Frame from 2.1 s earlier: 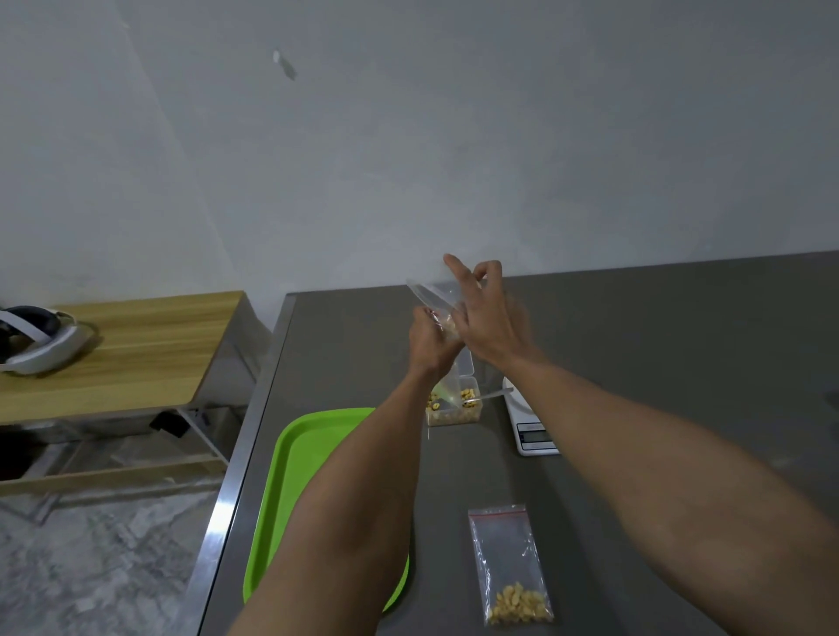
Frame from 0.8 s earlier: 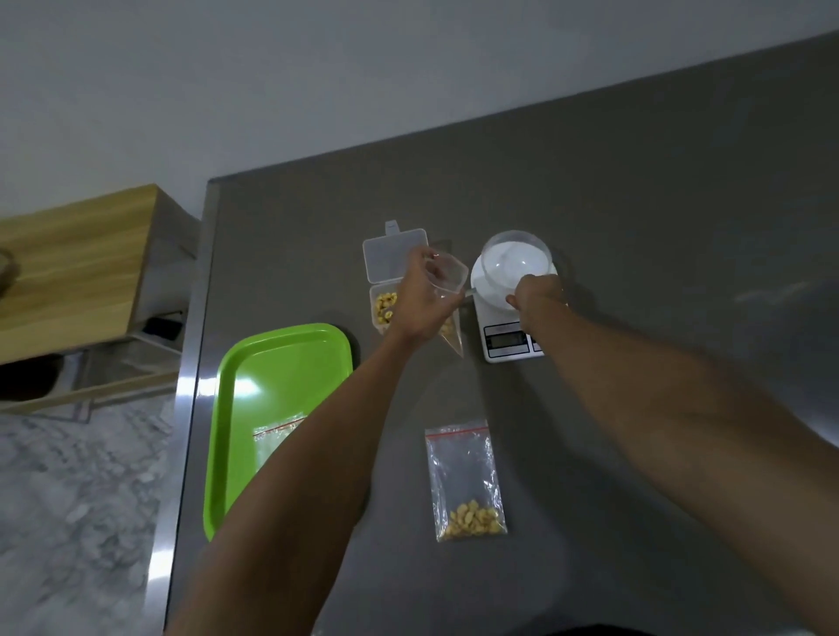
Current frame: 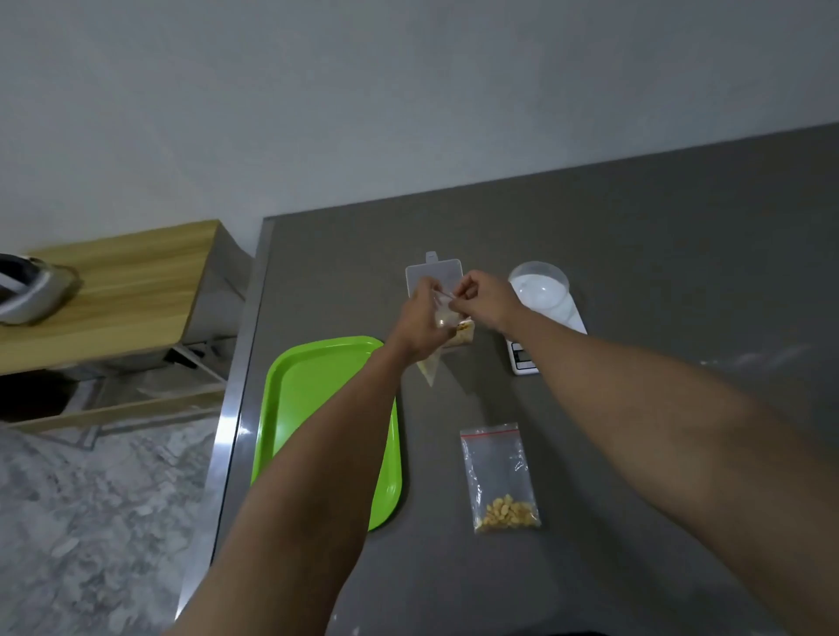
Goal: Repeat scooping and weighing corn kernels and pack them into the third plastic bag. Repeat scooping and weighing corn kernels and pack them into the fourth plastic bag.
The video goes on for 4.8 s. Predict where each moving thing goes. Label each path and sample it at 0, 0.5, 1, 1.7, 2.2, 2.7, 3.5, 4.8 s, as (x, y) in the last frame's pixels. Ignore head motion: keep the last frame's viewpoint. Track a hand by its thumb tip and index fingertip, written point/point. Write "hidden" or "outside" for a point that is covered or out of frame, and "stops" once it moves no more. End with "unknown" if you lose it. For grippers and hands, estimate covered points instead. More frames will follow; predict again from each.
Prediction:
clear zip bag with red seal: (439, 338) (415, 336) (427, 326) (452, 325) (465, 320) (461, 317) (487, 413) (499, 479)
left hand: (455, 327)/(437, 294) (404, 327)/(411, 314) (414, 302)/(411, 282) (449, 300)/(447, 300) (449, 288)/(453, 287) (423, 294)/(432, 283) (474, 411)/(477, 415) (406, 337)/(413, 329)
right hand: (452, 307)/(455, 297) (444, 304)/(441, 288) (453, 289)/(449, 286) (462, 292)/(461, 292) (481, 274)/(481, 277) (498, 274)/(494, 277) (507, 398)/(499, 395) (483, 341)/(484, 335)

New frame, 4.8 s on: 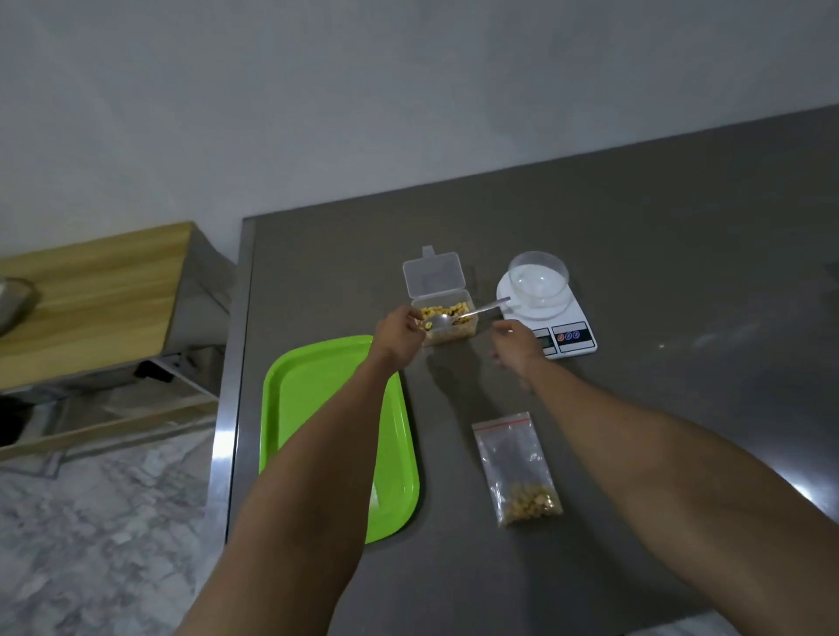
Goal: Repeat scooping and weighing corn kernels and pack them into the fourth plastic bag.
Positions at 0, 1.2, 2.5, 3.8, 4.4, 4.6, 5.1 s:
metal spoon: (464, 315) (471, 311) (562, 269) (470, 311) (473, 297) (491, 280) (565, 273)
left hand: (416, 332)/(421, 324) (433, 333)/(420, 303) stops
right hand: (493, 332)/(491, 326) (487, 304)/(481, 309) (593, 269)/(584, 267) (487, 301)/(481, 308) (499, 292)/(492, 295) (522, 274)/(512, 280) (587, 269)/(576, 269)

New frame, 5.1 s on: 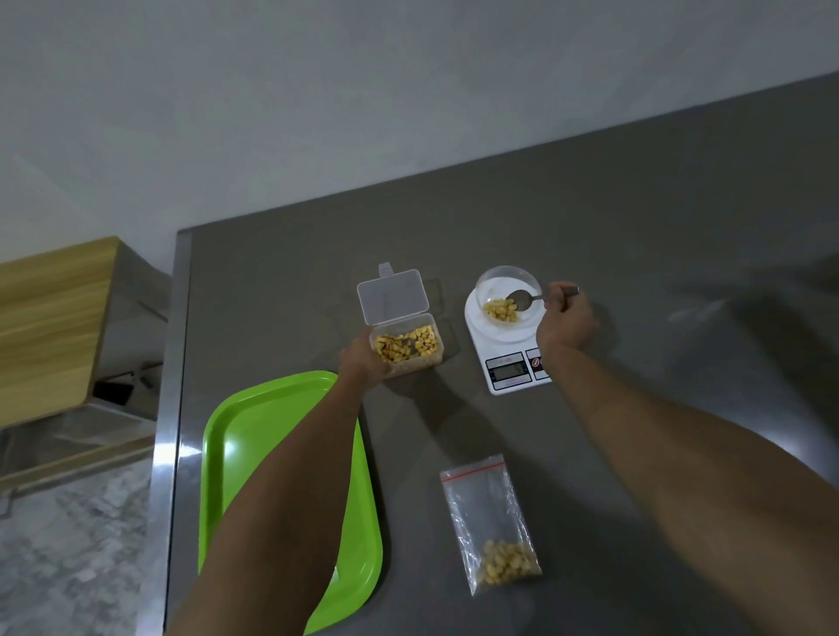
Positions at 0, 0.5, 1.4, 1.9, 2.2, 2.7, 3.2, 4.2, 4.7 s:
metal spoon: (537, 298) (449, 302) (422, 348) stops
clear zip bag with red seal: hidden hidden (297, 537) (293, 537) (291, 541) (289, 543) (288, 542) (448, 370) (438, 348)
left hand: (392, 367)/(376, 329) (392, 368)/(374, 328) (296, 443)/(298, 428) (275, 529)/(269, 475) (273, 526)/(271, 479) (273, 528)/(269, 480) (273, 521)/(254, 476) (412, 344)/(408, 343) (436, 339)/(429, 346)
right hand: (562, 292)/(549, 292) (481, 285)/(468, 287) (354, 404)/(363, 417) (303, 496)/(310, 482) (295, 489)/(301, 486) (296, 487)/(296, 485) (292, 481)/(293, 482) (433, 299)/(426, 301) (436, 308)/(441, 307)

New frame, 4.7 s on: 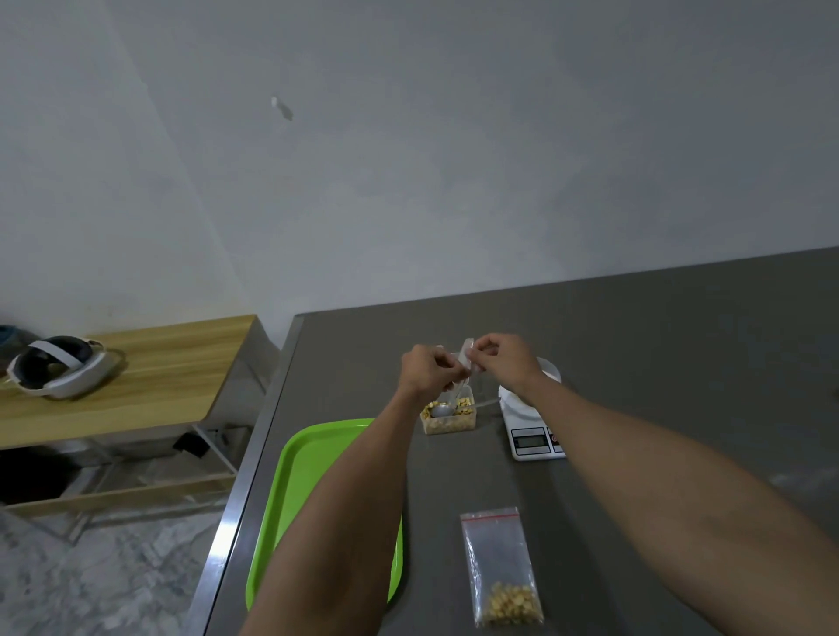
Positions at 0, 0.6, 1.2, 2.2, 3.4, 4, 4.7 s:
clear round plastic bowl: (547, 372) (547, 372) (547, 372) (547, 372) (539, 379) (487, 337) (420, 323)
clear zip bag with red seal: (464, 371) (478, 380) (471, 414) (455, 432) (484, 419) (449, 398) (411, 409)
left hand: (465, 372)/(459, 376) (449, 354)/(449, 358) (462, 381)/(456, 383) (451, 399)/(454, 404) (499, 429)/(487, 395) (463, 400)/(447, 372) (439, 373)/(414, 353)
right hand: (467, 352)/(471, 354) (483, 352)/(482, 357) (473, 379)/(472, 380) (484, 413)/(476, 415) (551, 395)/(559, 390) (505, 340)/(507, 329) (445, 322)/(443, 289)

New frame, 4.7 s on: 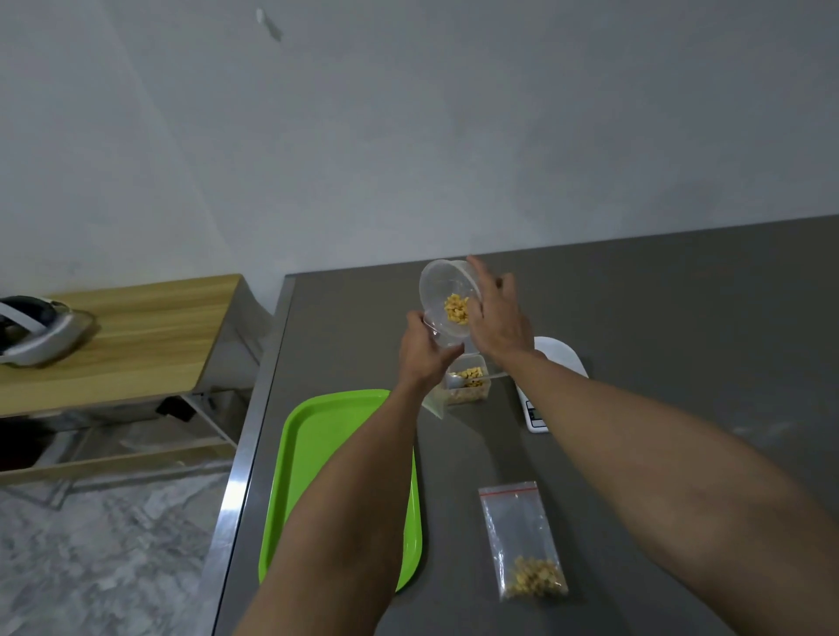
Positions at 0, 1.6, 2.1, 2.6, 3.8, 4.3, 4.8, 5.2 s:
clear round plastic bowl: (450, 294) hidden (543, 352) (557, 348) stops
clear zip bag with red seal: (435, 387) (502, 376) (500, 381) (481, 396) (479, 368) (487, 369) (496, 360) (494, 362)
left hand: (463, 347)/(435, 325) (518, 366)/(494, 345) (517, 372)/(493, 350) (494, 394)/(477, 358) (454, 343)/(467, 335) (490, 345)/(486, 343) (484, 338)/(477, 343) (480, 333)/(479, 337)

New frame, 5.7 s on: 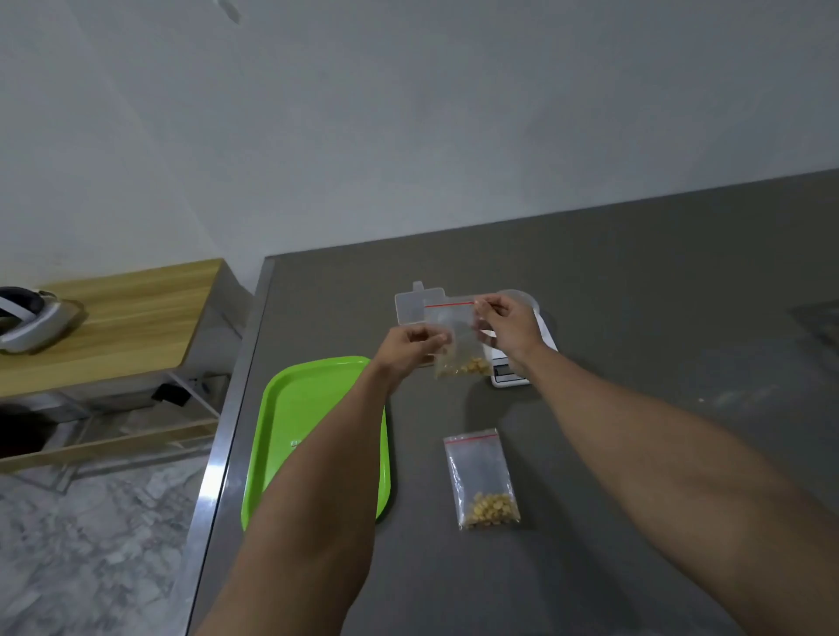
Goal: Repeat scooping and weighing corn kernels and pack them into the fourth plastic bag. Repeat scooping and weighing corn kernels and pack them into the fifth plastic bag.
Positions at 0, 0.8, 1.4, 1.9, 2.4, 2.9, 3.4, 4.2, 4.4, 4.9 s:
metal spoon: hidden (445, 339) (445, 339) (445, 339) (445, 330) (452, 337) (462, 340) (497, 301) (529, 305) (510, 287)
clear zip bag with red seal: (458, 338) (482, 474) stops
left hand: (444, 339)/(449, 338) (459, 471)/(460, 473) (415, 386)/(416, 392) (402, 348)/(397, 327) (418, 354)/(408, 327) (416, 353)/(406, 327) stops
right hand: (478, 304)/(475, 307) (495, 448)/(493, 447) (483, 396)/(491, 387) (456, 344)/(456, 351) (461, 318)/(455, 323) (465, 328)/(457, 332) (483, 331)/(474, 335) (530, 305)/(520, 300) (557, 304)/(548, 301) (535, 284)/(527, 281)

